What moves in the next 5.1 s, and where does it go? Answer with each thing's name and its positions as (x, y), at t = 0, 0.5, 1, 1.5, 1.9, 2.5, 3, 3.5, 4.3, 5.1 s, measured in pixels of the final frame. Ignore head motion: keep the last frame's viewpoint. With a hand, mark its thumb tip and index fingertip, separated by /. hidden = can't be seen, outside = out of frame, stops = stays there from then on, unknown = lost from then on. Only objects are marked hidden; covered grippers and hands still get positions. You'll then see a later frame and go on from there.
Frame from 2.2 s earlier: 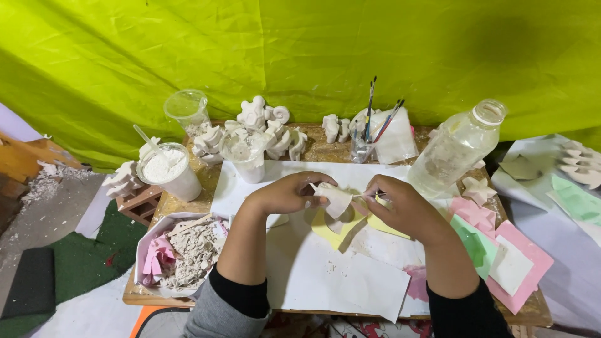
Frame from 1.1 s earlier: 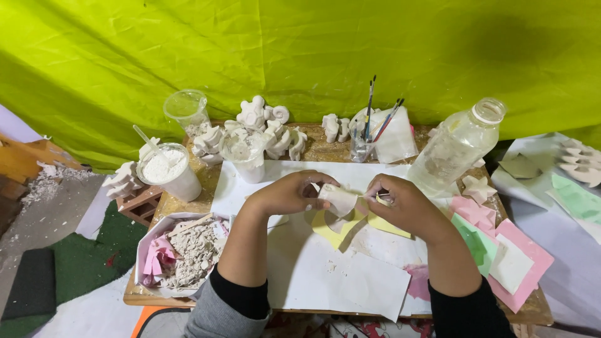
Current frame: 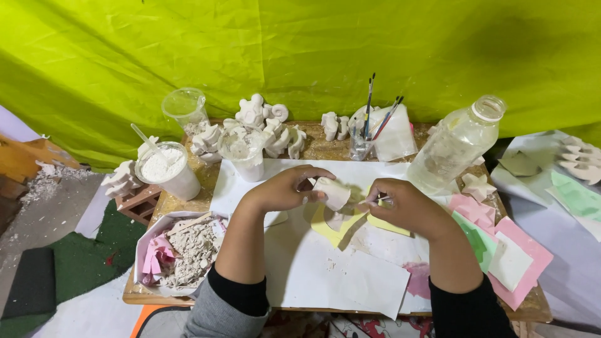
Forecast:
small plaster-coated plastic cup: (332, 192) (326, 187) (325, 180) (324, 175) (321, 171) (338, 183) (338, 180) (336, 178) (337, 177) (339, 185)
plaster-coated stirring stick: (368, 201) (369, 202) (359, 193) (357, 196) (363, 192) (359, 186) (359, 174) (354, 178) (361, 186) (364, 192)
left hand: (322, 196)/(332, 178) (318, 186)/(327, 172) (308, 170)/(329, 158) (309, 160)/(328, 157) (308, 153)/(321, 159) (326, 162)/(342, 166) (325, 160)/(342, 159) (323, 158)/(339, 160) (322, 157)/(337, 158) (326, 164)/(340, 168)
right hand: (373, 210)/(377, 207) (373, 208)/(372, 209) (362, 194)/(355, 195) (359, 197)/(354, 202) (369, 188)/(364, 192) (368, 185)/(357, 184) (374, 180)/(368, 177) (367, 183)/(357, 184) (367, 187)/(370, 190) (370, 200)/(376, 196)

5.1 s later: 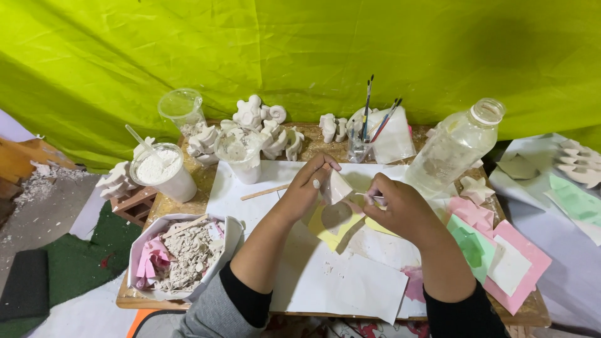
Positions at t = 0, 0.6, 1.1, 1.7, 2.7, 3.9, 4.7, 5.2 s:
small plaster-coated plastic cup: (338, 188) (342, 189) (341, 189) (342, 191) (343, 192) (324, 170) (311, 163) (313, 162)
plaster-coated stirring stick: (363, 194) (368, 196) (367, 199) (368, 200) (373, 195) (364, 207) (362, 207) (354, 211)
left hand: (326, 166)/(340, 170) (329, 171)/(343, 175) (326, 169)/(341, 173) (329, 172)/(343, 175) (329, 172)/(344, 175) (305, 156)/(320, 151) (292, 153)/(303, 146) (293, 152)/(305, 147)
right hand: (369, 203)/(375, 199) (371, 204)/(379, 197) (369, 209)/(378, 203) (367, 209)/(378, 204) (375, 204)/(385, 201) (375, 216)/(384, 211) (372, 213)/(380, 208) (366, 217)/(371, 211)

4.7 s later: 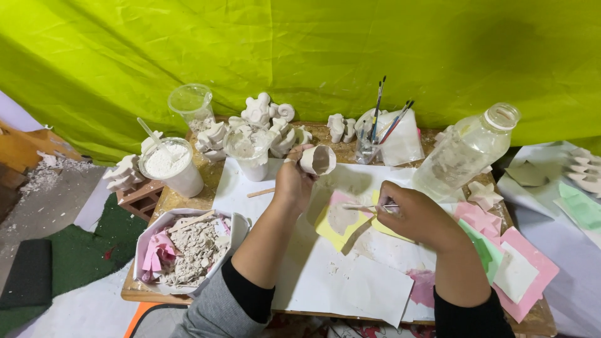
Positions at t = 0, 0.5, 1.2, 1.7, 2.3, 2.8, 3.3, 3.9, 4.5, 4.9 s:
small plaster-coated plastic cup: (318, 161) (320, 161) (319, 162) (320, 162) (327, 172) (351, 185) (365, 183) (334, 170) stops
plaster-coated stirring stick: (368, 207) (360, 211) (360, 218) (366, 211) (370, 191) (372, 182) (393, 175) (352, 154) stops
left hand: (299, 151)/(310, 144) (300, 150)/(313, 145) (300, 152)/(312, 146) (301, 152)/(313, 148) (311, 157)/(322, 153) (336, 167)/(350, 164) (346, 193)/(356, 169) (343, 183)/(334, 167) (342, 177)/(327, 162) (334, 187)/(316, 166)
right hand: (378, 214)/(386, 209) (371, 218)/(377, 212) (371, 222)/(371, 214) (378, 217)/(383, 212) (381, 198)/(387, 199) (377, 184)/(377, 184) (390, 176)/(398, 163) (397, 173)/(415, 146) (386, 179)/(397, 154) (384, 181)/(392, 167)

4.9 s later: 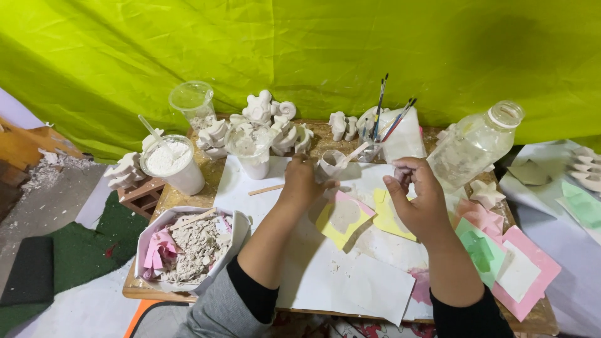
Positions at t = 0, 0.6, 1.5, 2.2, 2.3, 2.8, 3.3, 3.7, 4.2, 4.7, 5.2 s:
larger white paper card: (377, 286) (377, 286) (377, 286) (381, 303) (396, 275) (376, 214) (400, 213) (391, 204) (384, 231) (375, 222) (379, 268)
left hand: (335, 184)/(317, 164) (320, 189)/(313, 187) (320, 200)/(327, 206) (328, 207)/(325, 223) (324, 209)/(322, 223) (328, 211)/(321, 226) (322, 204)/(321, 221) (325, 204)/(321, 221) (323, 205)/(326, 220) (330, 205)/(326, 220) (324, 207)/(326, 219)
right hand: (385, 178)/(393, 164) (372, 194)/(365, 193) (377, 272)/(384, 261) (411, 308)/(424, 308) (442, 284)/(448, 275) (411, 224)/(417, 215) (410, 234)/(424, 228) (412, 234)/(428, 233) (413, 227)/(430, 230) (396, 262)/(418, 260) (401, 250)/(409, 245)

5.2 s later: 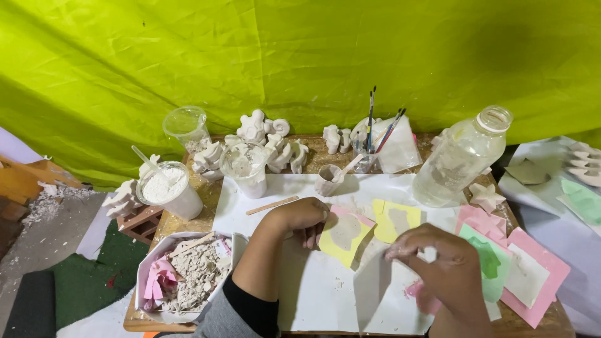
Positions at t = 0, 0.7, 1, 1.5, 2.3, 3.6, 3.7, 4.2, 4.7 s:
larger white paper card: (374, 282) (380, 220) (365, 199) (343, 170) (348, 173) (349, 176) stops
smaller off-white paper card: (526, 275) (526, 275) (526, 275) (525, 277) (463, 231) (401, 228) (400, 227) (400, 227) (398, 221)
left hand: (320, 220)/(323, 233) (348, 216)/(353, 204) (350, 209)/(353, 197) (336, 177)/(332, 180) (339, 183)/(343, 170) (341, 186)/(343, 170) (341, 185)/(342, 170) (340, 185)/(341, 167) (343, 187)/(345, 172)
right hand: (398, 260)/(404, 255) (421, 226)/(427, 216) (439, 223)/(457, 201) (515, 277)/(529, 255) (464, 250)/(469, 233) (431, 246)/(411, 216) (455, 239)/(427, 215) (398, 286)/(396, 247) (379, 253)/(383, 217)

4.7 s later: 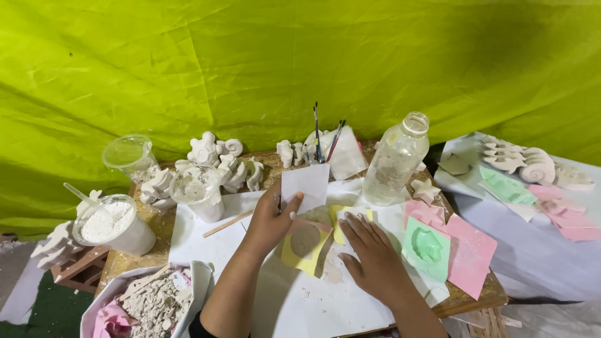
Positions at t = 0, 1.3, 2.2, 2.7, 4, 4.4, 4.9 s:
larger white paper card: (305, 188) (308, 191) (305, 187) (307, 184) (311, 188) (308, 188) (312, 205)
yellow seahorse mold: (347, 223) (350, 224) (410, 232) (586, 231) outside hidden hidden
left hand: (299, 198)/(300, 184) (302, 201)/(303, 188) (299, 197)/(301, 184) (298, 194)/(301, 186) (302, 197)/(305, 184) (299, 196)/(301, 188) (298, 211)/(293, 210)
right hand: (342, 256)/(342, 221) (346, 249)/(345, 219) (433, 240)/(416, 226) (593, 243)/(582, 233) (418, 207)/(439, 195) (333, 209)/(334, 213) (321, 208)/(322, 202)

